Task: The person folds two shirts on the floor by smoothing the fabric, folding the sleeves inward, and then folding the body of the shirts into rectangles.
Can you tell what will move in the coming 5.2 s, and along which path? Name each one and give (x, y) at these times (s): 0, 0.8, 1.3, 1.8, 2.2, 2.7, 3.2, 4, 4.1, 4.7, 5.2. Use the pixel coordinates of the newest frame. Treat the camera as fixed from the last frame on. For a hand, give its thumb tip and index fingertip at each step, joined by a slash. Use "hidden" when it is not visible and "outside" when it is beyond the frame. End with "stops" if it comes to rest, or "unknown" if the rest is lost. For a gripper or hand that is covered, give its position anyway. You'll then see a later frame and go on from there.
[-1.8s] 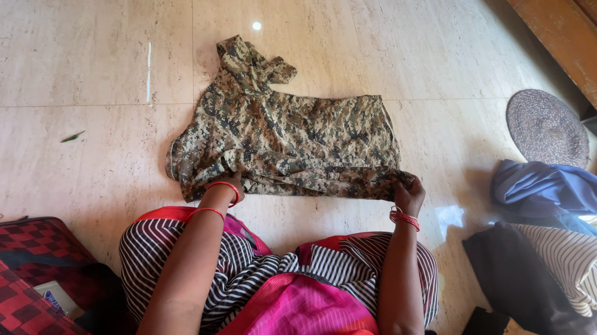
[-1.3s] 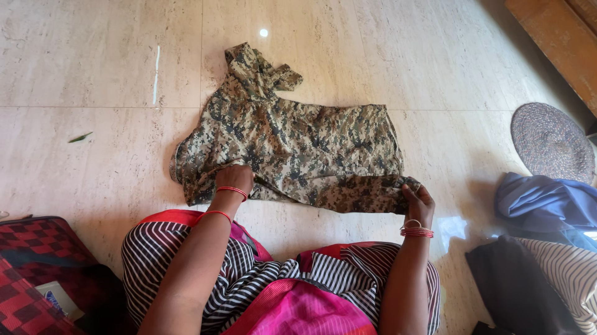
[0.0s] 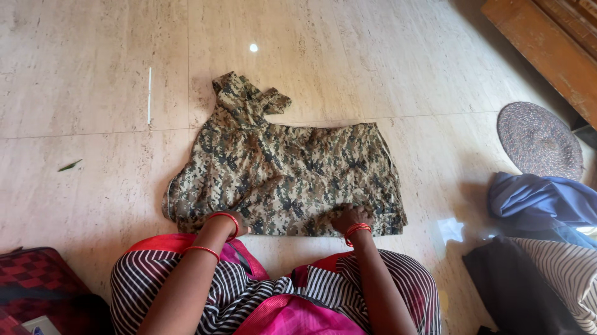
camouflage shirt: (285, 175) (287, 184) (287, 184) (287, 184) (290, 187) (284, 195) (286, 200) stops
left hand: (249, 229)/(235, 223) (290, 234)/(283, 199) (290, 236)/(285, 205) (282, 239)/(286, 204) (290, 244)/(288, 205) (289, 240)/(290, 205) (238, 131)/(234, 125) (214, 178)/(213, 164) (209, 202)/(205, 193) (245, 211)/(233, 186) (225, 192)/(221, 169)
right hand: (331, 221)/(350, 207) (328, 191)/(354, 181) (324, 188)/(341, 177) (332, 166)/(351, 155) (345, 151)/(341, 130) (341, 201)/(339, 197) (336, 216)/(336, 206) (333, 211)/(337, 200) (337, 207)/(342, 196) (373, 192)/(373, 185) (383, 193)/(389, 186)

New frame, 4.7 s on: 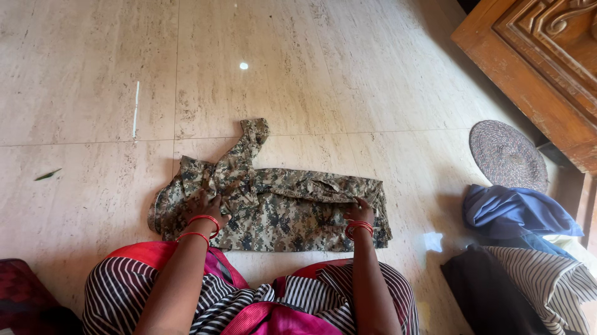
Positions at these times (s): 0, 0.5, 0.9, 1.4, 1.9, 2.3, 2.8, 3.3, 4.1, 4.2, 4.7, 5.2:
camouflage shirt: (272, 207) (269, 208) (271, 216) (268, 208) (266, 204) (270, 205) (267, 209) (264, 209) (265, 195) stops
left hand: (229, 219)/(218, 193) (210, 199)/(206, 176) (218, 191)/(191, 184) (254, 222)/(266, 218) (253, 237)/(266, 233) (256, 234)/(263, 233) (245, 236)/(251, 217) (228, 192)/(220, 192) (257, 192)/(245, 176) (272, 204)/(255, 183) (248, 193)/(231, 173) (200, 183)/(177, 168)
right hand: (356, 201)/(356, 194) (366, 202)/(371, 195) (330, 214)/(336, 197) (303, 211)/(304, 201) (285, 187)/(308, 174) (321, 202)/(325, 190) (302, 203)/(297, 191) (355, 212)/(358, 205) (326, 202)/(335, 188) (305, 207)/(316, 189) (298, 218)/(322, 201) (298, 216)/(322, 198)

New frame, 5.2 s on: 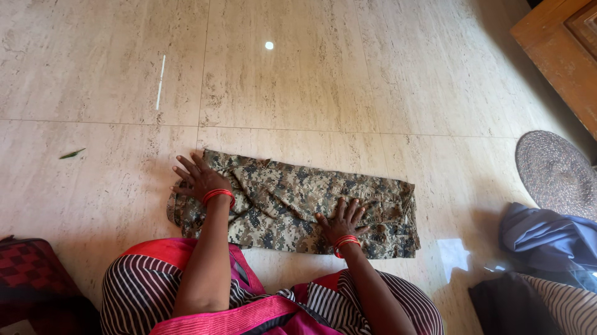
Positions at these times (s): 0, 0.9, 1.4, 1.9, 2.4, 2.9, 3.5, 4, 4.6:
camouflage shirt: (294, 207) (294, 207) (294, 207) (283, 189) (287, 213) (268, 237) (258, 211) (269, 193) (279, 198)
left hand: (219, 171)/(197, 152) (265, 202)/(261, 182) (284, 212)/(267, 189) (286, 216)/(270, 194) (301, 229)/(285, 206) (212, 180)/(210, 174) (231, 181)/(231, 176) (257, 227)/(252, 190) (233, 184)/(233, 178)
right hand: (317, 214)/(343, 198) (312, 218)/(327, 195) (316, 208)/(335, 188) (357, 201)/(392, 205) (386, 206)/(397, 214) (364, 189)/(373, 190) (267, 217)/(268, 202) (279, 244)/(274, 214) (344, 237)/(342, 208)

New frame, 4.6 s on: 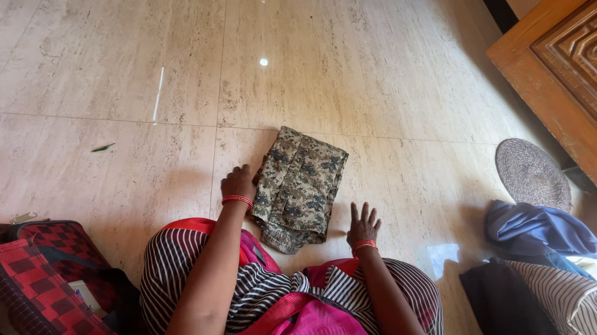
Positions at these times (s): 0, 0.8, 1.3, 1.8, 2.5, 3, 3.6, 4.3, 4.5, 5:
camouflage shirt: (298, 186) (298, 188) (299, 190) (313, 204) (304, 209) stops
left hand: (252, 180)/(252, 175) (248, 199)/(261, 182) (255, 206)/(270, 193) (277, 186)/(274, 194) (276, 189)/(269, 188) (297, 211)/(290, 210) (308, 221)/(287, 196) (303, 203)/(281, 180) (303, 204)/(282, 182) (302, 210)/(282, 184)
right hand: (353, 231)/(351, 203) (329, 226)/(313, 208) (328, 231)/(318, 208) (352, 205)/(346, 213) (337, 203)/(337, 206) (332, 218)/(337, 221) (313, 214)/(321, 202) (316, 204)/(328, 189) (315, 206)/(330, 190) (312, 208)/(334, 193)

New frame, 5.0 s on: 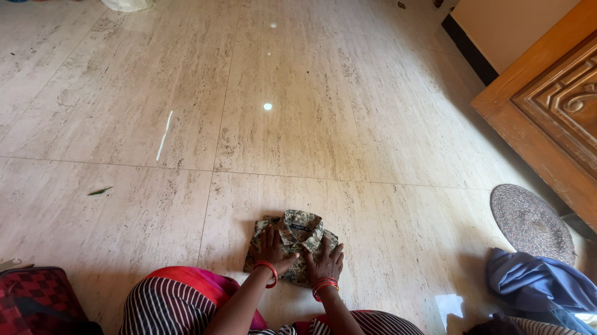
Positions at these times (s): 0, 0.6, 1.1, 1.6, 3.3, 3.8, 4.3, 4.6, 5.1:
camouflage shirt: (294, 247) (299, 267) (294, 247) outside hidden hidden hidden hidden hidden
white striped shirt: (550, 327) (550, 327) (550, 327) (550, 327) (550, 327) (550, 327) outside (376, 216) (236, 196)
left hand: (296, 253)/(276, 226) (277, 253)/(255, 252) (232, 293)/(230, 236) outside unknown
right hand: (305, 250)/(327, 235) (329, 265)/(327, 270) (349, 243)/(334, 231) outside outside (481, 299)/(492, 293) (499, 269)/(515, 264) (330, 265)/(319, 255) (307, 278)/(300, 273)

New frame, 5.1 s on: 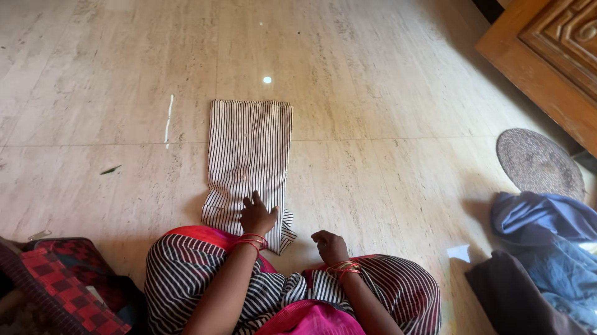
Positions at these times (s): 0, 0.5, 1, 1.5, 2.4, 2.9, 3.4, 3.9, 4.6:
white striped shirt: (248, 169) (249, 168) (291, 193) (274, 183) (286, 198) (283, 198) stops
left hand: (274, 208)/(253, 194) (263, 210)/(258, 196) (291, 230)/(290, 231) (248, 202)/(238, 180) (301, 282)/(298, 273) (295, 236)/(285, 240) (296, 234)/(287, 242) (298, 232)/(294, 237) (303, 234)/(291, 242)
right hand: (321, 241)/(314, 237) (315, 243)/(312, 240) (317, 239)/(314, 235) (318, 246)/(320, 228) (300, 238)/(301, 230) (301, 245)/(305, 239) (305, 242)/(307, 233) (301, 241)/(300, 234) (306, 236)/(305, 238)

